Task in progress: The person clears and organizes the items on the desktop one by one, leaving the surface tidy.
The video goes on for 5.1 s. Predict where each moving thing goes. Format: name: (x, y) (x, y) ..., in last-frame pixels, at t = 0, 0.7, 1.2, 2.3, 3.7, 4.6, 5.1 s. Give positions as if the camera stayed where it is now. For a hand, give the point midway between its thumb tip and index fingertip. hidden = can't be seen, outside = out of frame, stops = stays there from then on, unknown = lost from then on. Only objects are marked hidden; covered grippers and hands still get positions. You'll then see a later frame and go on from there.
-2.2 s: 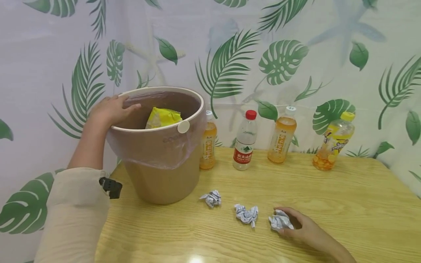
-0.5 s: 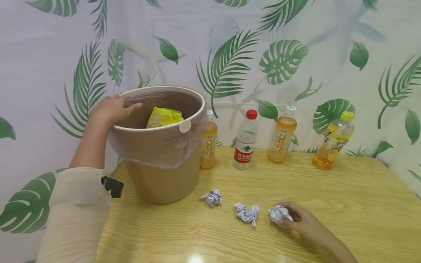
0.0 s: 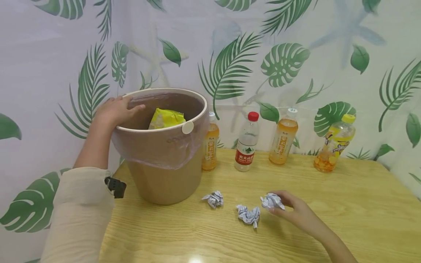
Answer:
crumpled white paper ball: (272, 202) (258, 179) (250, 162) (228, 128) (191, 101) hidden hidden
right hand: (270, 193) (258, 174) (251, 159) (231, 128) (198, 105) (195, 110) (197, 111)

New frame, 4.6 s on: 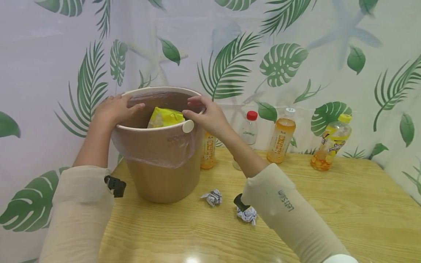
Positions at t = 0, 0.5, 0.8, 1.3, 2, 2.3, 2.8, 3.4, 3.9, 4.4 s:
right hand: (195, 109) (197, 110) (211, 110) (234, 134) (247, 181) (248, 188) (249, 201) (250, 205) stops

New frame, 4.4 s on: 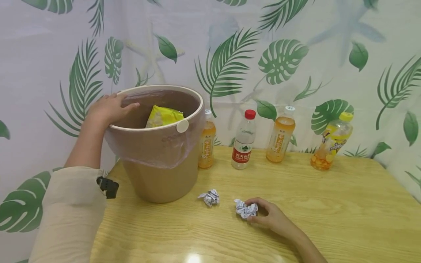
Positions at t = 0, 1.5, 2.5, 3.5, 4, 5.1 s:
crumpled white paper ball: (246, 210) (247, 201) (241, 175) (234, 148) (223, 130) (199, 102)
right hand: (249, 204) (250, 196) (245, 174) (239, 149) (229, 132) (207, 107)

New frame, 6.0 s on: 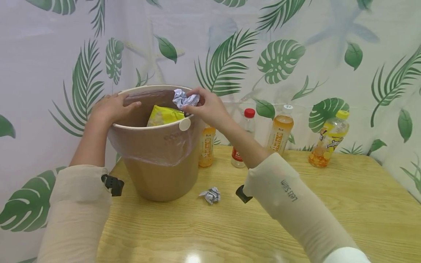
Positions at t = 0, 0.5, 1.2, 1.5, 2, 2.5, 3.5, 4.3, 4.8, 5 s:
crumpled white paper ball: (185, 100) (177, 114) hidden hidden hidden hidden hidden hidden hidden hidden
right hand: (194, 105) (193, 107) (196, 106) (206, 109) (218, 155) (220, 176) (217, 189) stops

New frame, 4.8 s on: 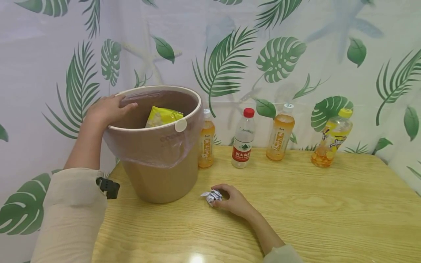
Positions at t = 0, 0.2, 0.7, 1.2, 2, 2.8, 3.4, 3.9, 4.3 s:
crumpled white paper ball: (212, 197) (213, 198) (213, 196) (213, 197) (213, 197) (218, 179) (221, 155) (221, 144) (219, 136)
right hand: (219, 191) (218, 191) (219, 190) (218, 190) (219, 190) (223, 174) (225, 153) (226, 143) (225, 135)

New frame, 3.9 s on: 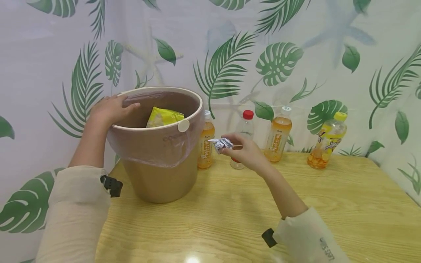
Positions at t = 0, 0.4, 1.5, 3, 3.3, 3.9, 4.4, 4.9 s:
crumpled white paper ball: (222, 145) (220, 137) (215, 116) (182, 107) (182, 107) hidden hidden hidden
right hand: (226, 143) (225, 136) (219, 118) (190, 110) (190, 110) (190, 109) (190, 109) (210, 106)

